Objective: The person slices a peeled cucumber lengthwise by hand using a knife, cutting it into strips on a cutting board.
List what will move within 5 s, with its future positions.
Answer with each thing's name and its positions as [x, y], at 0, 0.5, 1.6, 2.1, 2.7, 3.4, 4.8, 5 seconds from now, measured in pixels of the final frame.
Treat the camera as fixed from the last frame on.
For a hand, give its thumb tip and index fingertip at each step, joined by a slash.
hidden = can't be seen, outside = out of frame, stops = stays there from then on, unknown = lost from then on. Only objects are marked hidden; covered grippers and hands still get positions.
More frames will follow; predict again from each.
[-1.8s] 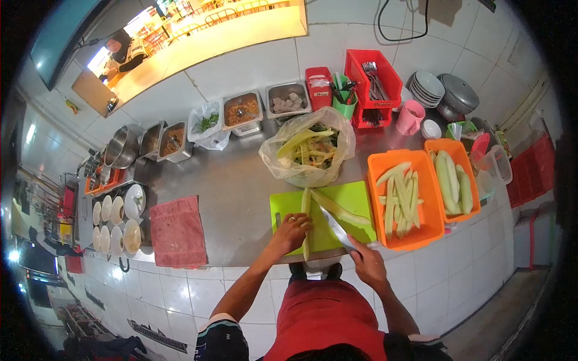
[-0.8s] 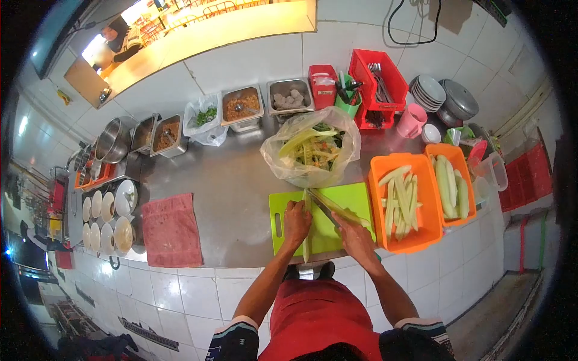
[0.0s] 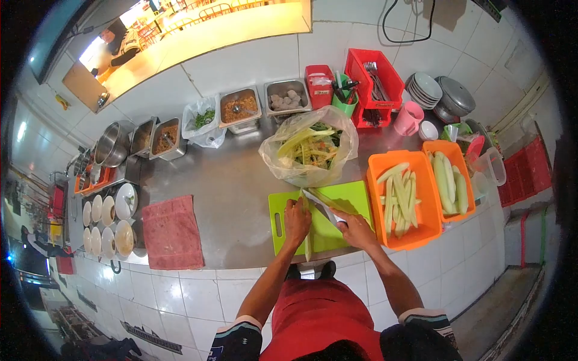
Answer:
kitchen knife: [327, 211] [326, 216] [325, 231] [328, 245] [329, 257] [333, 269] [311, 215] [309, 214]
long peeled cucumber strip: [307, 226] [304, 225] [304, 224] [305, 224] [305, 224] [306, 224] [294, 228] [294, 228]
left hand: [306, 211]/[301, 197] [301, 213]/[298, 197] [306, 253]/[300, 211] [307, 255]/[301, 212] [306, 253]/[301, 212] [306, 254]/[301, 212] [287, 207]/[284, 199] [287, 207]/[284, 199]
right hand: [339, 226]/[332, 209] [336, 227]/[329, 210] [335, 244]/[330, 227] [339, 260]/[334, 243] [342, 271]/[337, 254] [347, 282]/[341, 267] [325, 232]/[319, 214] [324, 230]/[316, 213]

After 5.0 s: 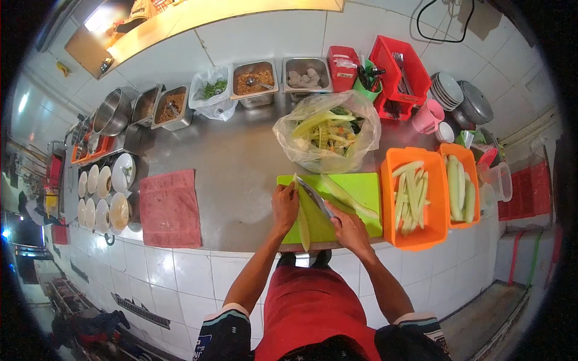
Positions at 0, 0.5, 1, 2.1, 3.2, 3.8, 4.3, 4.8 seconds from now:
kitchen knife: [320, 202] [320, 203] [318, 205] [317, 204] [321, 214] [322, 220] stops
long peeled cucumber strip: [301, 215] [301, 215] [302, 216] [298, 213] [302, 209] [302, 208] [298, 202] [301, 206]
left hand: [296, 191]/[293, 182] [296, 191]/[294, 181] [296, 195]/[294, 181] [299, 212]/[294, 196] [298, 229]/[293, 210] [299, 234]/[295, 216] [298, 225]/[293, 205] [303, 238]/[296, 208]
right hand: [334, 221]/[328, 202] [331, 220]/[326, 201] [325, 219]/[322, 202] [324, 219]/[321, 200] [332, 229]/[326, 211] [335, 234]/[329, 216] [331, 231]/[325, 213] [333, 235]/[327, 217]

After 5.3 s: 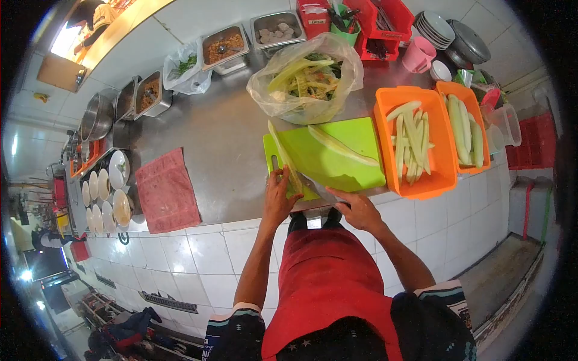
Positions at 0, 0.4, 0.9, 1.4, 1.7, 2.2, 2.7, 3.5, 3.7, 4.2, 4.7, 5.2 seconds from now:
kitchen knife: [324, 193] [329, 205] [329, 209] [327, 207] [326, 206] [330, 209] [376, 206] [453, 198] [458, 200] [359, 175] [337, 154] [335, 159]
long peeled cucumber strip: [285, 159] [289, 158] [293, 158] [291, 156] [295, 165] [295, 165] [294, 169] [408, 136] [414, 136] [414, 136] hidden hidden
long peeled cucumber strip: [341, 150] [341, 150] [341, 150] [341, 150] [341, 150] [341, 150] [341, 150] [341, 150] [346, 149] [308, 164] stops
thin cucumber seed core sliver: hidden hidden hidden hidden [279, 158] [269, 91] hidden hidden hidden hidden hidden hidden
left hand: [301, 196]/[286, 166] [301, 197]/[286, 166] [301, 191]/[285, 165] [293, 179]/[282, 167] [276, 172]/[275, 172] [241, 81]/[236, 78] [295, 160]/[298, 152] [405, 144]/[400, 139] [370, 146]/[373, 137] [313, 154]/[304, 140] [311, 151]/[307, 134] [311, 153]/[307, 135]
right hand: [339, 204]/[330, 187] [342, 216]/[333, 198] [346, 222]/[338, 204] [347, 224]/[339, 206] [347, 223]/[339, 205] [349, 225]/[341, 207] [391, 230]/[387, 208] [451, 229]/[458, 205] [455, 232]/[464, 209] [375, 202]/[375, 181] [353, 177]/[347, 156] [349, 179]/[343, 158]

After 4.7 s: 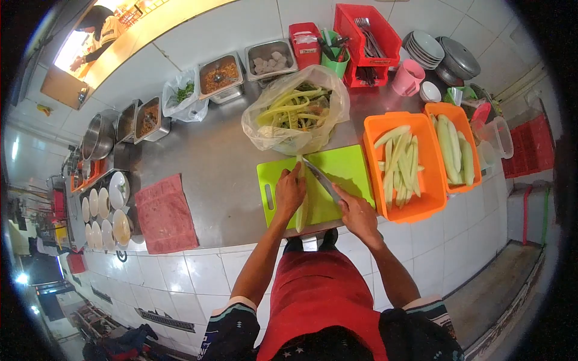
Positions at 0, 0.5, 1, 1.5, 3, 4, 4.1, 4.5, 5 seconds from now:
kitchen knife: [326, 183] [325, 188] [319, 191] [317, 189] [331, 224] [353, 225] [351, 222] [308, 197] [301, 189]
long peeled cucumber strip: [301, 193] [301, 194] [299, 194] [297, 191] [294, 188] [292, 195] [286, 202] [279, 202] [278, 202]
left hand: [302, 180]/[298, 163] [302, 182]/[299, 164] [305, 204]/[293, 181] [303, 233]/[297, 195] [304, 228]/[295, 191] [300, 203]/[302, 189] [297, 192]/[293, 182] [278, 184]/[272, 176] [278, 183]/[272, 173]
right hand: [342, 204]/[336, 185] [338, 206]/[332, 187] [333, 209]/[327, 191] [333, 204]/[324, 187] [347, 236]/[338, 219] [369, 245]/[365, 225] [365, 242]/[362, 222] [325, 216]/[318, 197] [318, 208]/[311, 189]

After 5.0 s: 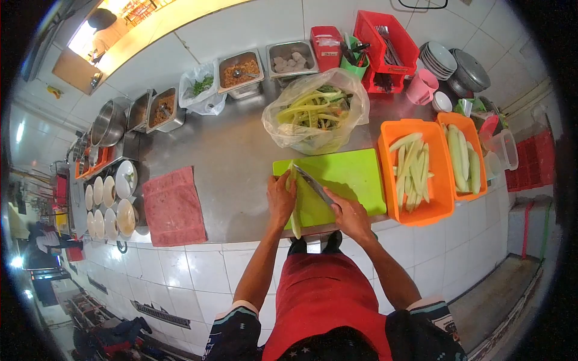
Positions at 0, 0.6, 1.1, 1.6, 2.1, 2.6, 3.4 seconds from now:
kitchen knife: [318, 188] [316, 183] [313, 188] [314, 196] [316, 207] [318, 217] [318, 227]
left hand: [294, 181]/[288, 171] [292, 174]/[286, 165] [293, 190]/[287, 175] [293, 194]/[287, 174] [293, 205]/[287, 178] [294, 209]/[288, 177] [292, 204]/[289, 178]
right hand: [334, 207]/[327, 189] [329, 199]/[322, 181] [325, 203]/[318, 185] [324, 210]/[318, 193] [326, 221]/[321, 204] [328, 232]/[323, 214] [333, 244]/[327, 225]

